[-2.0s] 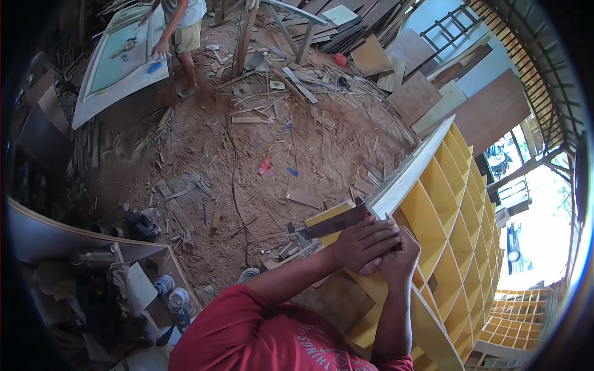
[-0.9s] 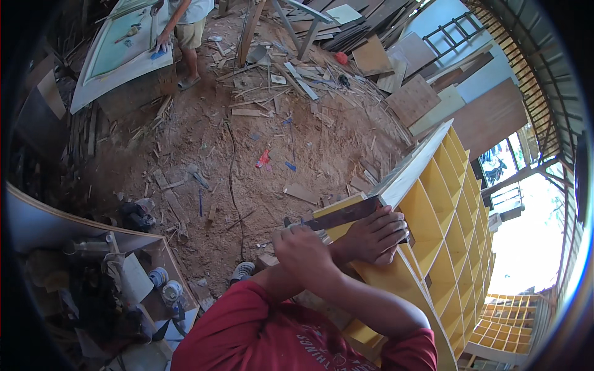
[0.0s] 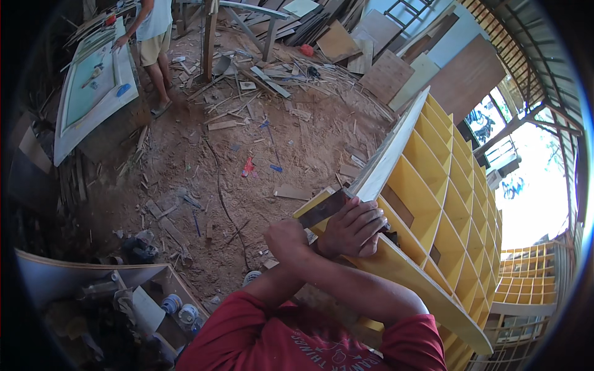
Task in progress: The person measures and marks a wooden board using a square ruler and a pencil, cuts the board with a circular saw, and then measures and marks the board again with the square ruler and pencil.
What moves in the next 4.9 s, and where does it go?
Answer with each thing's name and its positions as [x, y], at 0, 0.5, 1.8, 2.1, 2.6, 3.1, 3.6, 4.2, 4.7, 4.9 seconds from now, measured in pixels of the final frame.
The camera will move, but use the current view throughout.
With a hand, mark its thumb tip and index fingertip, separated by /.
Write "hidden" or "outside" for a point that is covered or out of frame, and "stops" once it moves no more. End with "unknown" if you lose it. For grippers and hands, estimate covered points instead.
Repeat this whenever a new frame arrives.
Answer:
try square with orange handle: [331, 204] [332, 204] [336, 185] [355, 204] [393, 244] [418, 265] [403, 270] [396, 270] [391, 255] [391, 271]
green pencil: hidden hidden [421, 252] [414, 245] [386, 241] [397, 272] [405, 298] [412, 303] stops
long curved yellow board: [409, 275] [410, 278] [406, 264] [405, 267] [396, 294] [420, 302] [414, 297] [411, 292] [398, 299] [406, 290]
left hand: [375, 232]/[384, 218] [373, 231]/[382, 219] [380, 208]/[386, 195] [373, 191]/[368, 183] [383, 237]/[371, 220] [416, 240]/[414, 238] [394, 256]/[391, 252] [385, 259]/[386, 253] [381, 235]/[382, 231] [380, 255]/[381, 253]
right hand: [277, 240]/[278, 242] [277, 237]/[277, 238] [411, 245]/[417, 247] [407, 237]/[411, 242] [376, 247]/[381, 245] [394, 299]/[406, 292] [391, 307]/[404, 299] [401, 305]/[407, 303] stops

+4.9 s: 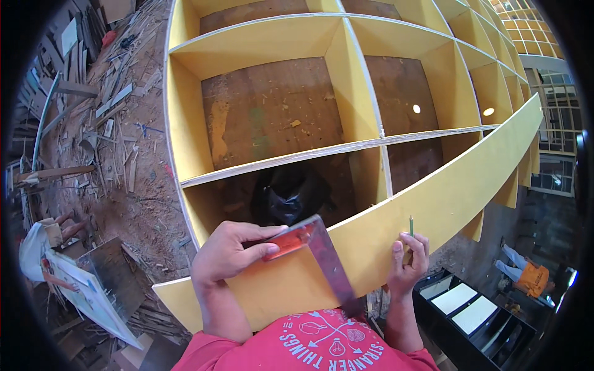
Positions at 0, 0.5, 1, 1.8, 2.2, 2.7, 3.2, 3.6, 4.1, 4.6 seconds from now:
try square with orange handle: [320, 243] [294, 255] [279, 222] [296, 253] [298, 253] [297, 251] [296, 245] [292, 245] [287, 257] [292, 257]
green pencil: [411, 227] [413, 223] [417, 226] [342, 262] [312, 253] [325, 283] [336, 308] [336, 292] [328, 274] [325, 273]
long curved yellow board: [376, 241] [359, 255] [365, 252] [367, 247] [372, 246] [368, 247] [363, 246] [368, 248] [357, 250] [352, 249]
left hand: [273, 250]/[282, 231] [247, 252]/[252, 233] [230, 226]/[231, 212] [256, 256]/[255, 239] [259, 254]/[255, 237] [258, 253]/[255, 235] [256, 247]/[251, 228] [250, 247]/[246, 229] [247, 259]/[246, 241] [252, 259]/[252, 241]
right hand: [397, 243]/[402, 237] [400, 239]/[404, 233] [402, 241]/[408, 235] [336, 272]/[336, 265] [312, 264]/[313, 253] [324, 279]/[328, 279] [337, 312]/[339, 310] [328, 294]/[333, 291] [323, 273]/[323, 267] [320, 275]/[322, 265]

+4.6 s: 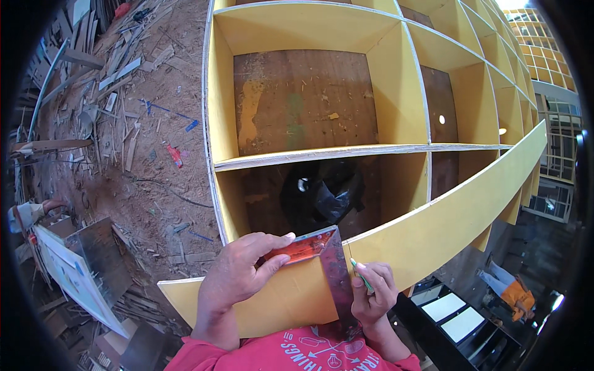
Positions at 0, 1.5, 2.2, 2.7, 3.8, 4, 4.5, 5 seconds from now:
try square with orange handle: [333, 257] [328, 256] [326, 250] [326, 244] [472, 224] [468, 196] [464, 180] [510, 205]
green pencil: [361, 275] [352, 275] [352, 269] [356, 275] hidden hidden [478, 228] [501, 222]
long curved yellow board: [394, 250] [398, 248] [397, 251] [394, 257] [436, 253] [460, 226] [477, 198] [481, 213]
left hand: [287, 259]/[288, 238] [278, 258]/[281, 240] [277, 249]/[275, 232] [276, 244]/[275, 228] [429, 233]/[431, 215] [443, 195]/[442, 184] [452, 161]/[449, 155] [504, 209]/[496, 197]
right hand: [356, 276]/[359, 266] [344, 276]/[349, 265] [345, 264]/[347, 254] [350, 273]/[351, 266] [448, 292]/[445, 271] [472, 267]/[475, 249] [460, 251]/[473, 232] [457, 249]/[468, 237]

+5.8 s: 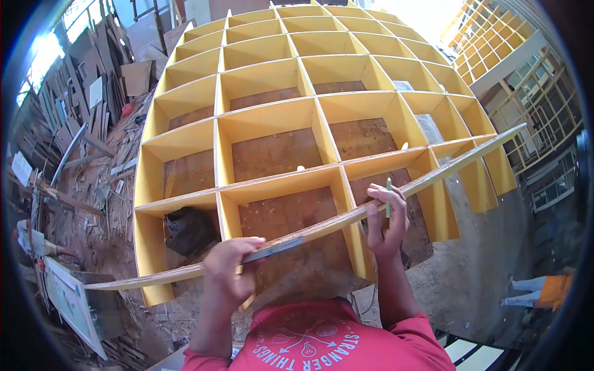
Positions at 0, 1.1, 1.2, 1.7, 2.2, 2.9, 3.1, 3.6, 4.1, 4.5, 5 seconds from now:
green pencil: [388, 197] [380, 191] [380, 191] [380, 188] [329, 261] [314, 256] [315, 254] [342, 215] [339, 209] [338, 232] [314, 260]
long curved yellow board: [329, 226] [319, 230] [321, 230] [324, 230] [321, 230] [320, 229] [319, 230] stops
left hand: [263, 254]/[255, 251] [264, 249]/[251, 244] [263, 247]/[251, 243] [263, 242]/[251, 239] [263, 236]/[247, 235] [262, 240]/[246, 239] [263, 242]/[248, 241] [261, 243]/[248, 241] [254, 246]/[245, 242] stops
right hand: [374, 206]/[377, 193] [373, 199]/[371, 189] [373, 198]/[371, 189] [373, 193]/[372, 185] [322, 258]/[324, 250] [305, 255]/[310, 251] [304, 253]/[309, 249] [335, 217]/[343, 214] [334, 209]/[341, 210] [332, 231]/[340, 231] [306, 259]/[311, 254]

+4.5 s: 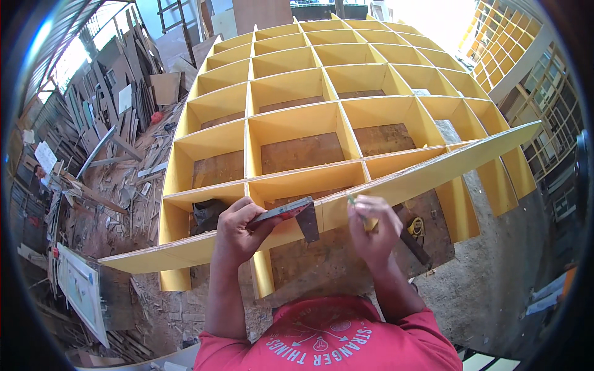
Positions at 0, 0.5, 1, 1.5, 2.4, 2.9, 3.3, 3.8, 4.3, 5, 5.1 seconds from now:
try square with orange handle: [305, 213] [307, 212] [307, 214] [306, 216] [316, 224] [426, 183] [459, 161] [449, 169] stops
green pencil: [356, 207] [334, 249] [328, 244] [340, 196] [464, 153] [463, 154] [465, 154] [479, 187] [455, 203] [427, 205] [427, 203]
long curved yellow board: [334, 211] [337, 210] [337, 211] [328, 215] [404, 198] [444, 177] [441, 178] [446, 176] stops
left hand: [280, 220]/[270, 217] [280, 218]/[270, 217] [281, 219]/[269, 218] [279, 221]/[268, 220] [282, 224]/[271, 223] [412, 185]/[397, 185] [442, 167]/[437, 163] [437, 174]/[427, 174] stops
right hand: [351, 206]/[358, 205] [327, 247]/[332, 243] [320, 242]/[327, 240] [330, 197]/[340, 200] [463, 164]/[462, 151] [465, 175]/[462, 146] [465, 172]/[464, 145] [475, 187]/[476, 177] [450, 200]/[452, 198] [422, 202]/[423, 198] [421, 201]/[423, 198]

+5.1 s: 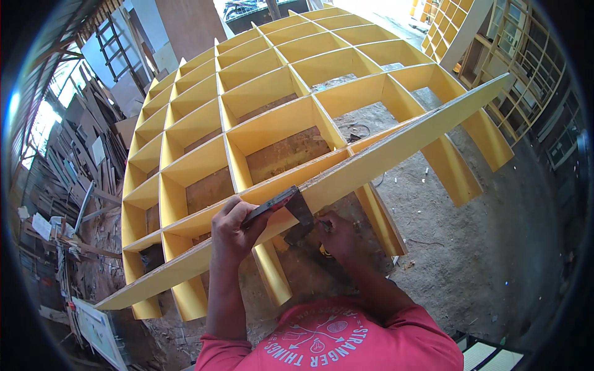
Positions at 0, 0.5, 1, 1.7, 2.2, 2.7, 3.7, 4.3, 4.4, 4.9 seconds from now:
try square with orange handle: [295, 201] [295, 200] [303, 197] [301, 195] [302, 196] [302, 197] [302, 196] [296, 194] [287, 203] [285, 208]
green pencil: [325, 224] [319, 187] [343, 161] [349, 166] [331, 222] [333, 222] [395, 172] [475, 124] [471, 101] [450, 100]
long curved yellow board: [297, 205] [292, 208] [298, 204] [301, 200] [302, 201] [296, 205] [299, 202] [356, 171] [369, 161] [347, 176]
left hand: [270, 213]/[259, 212] [272, 213]/[260, 213] [277, 209]/[265, 209] [275, 210]/[264, 209] [276, 211]/[264, 210] [277, 210]/[265, 210] [278, 208]/[266, 211] [267, 204]/[257, 206] [264, 212]/[253, 212] [262, 215]/[247, 218]
right hand: [316, 224]/[320, 219] [313, 188]/[318, 183] [339, 159]/[343, 158] [342, 163]/[346, 163] [325, 222]/[327, 216] [324, 222]/[327, 216] [389, 172]/[395, 168] [466, 125]/[470, 109] [459, 111]/[464, 93] [449, 121]/[451, 106]

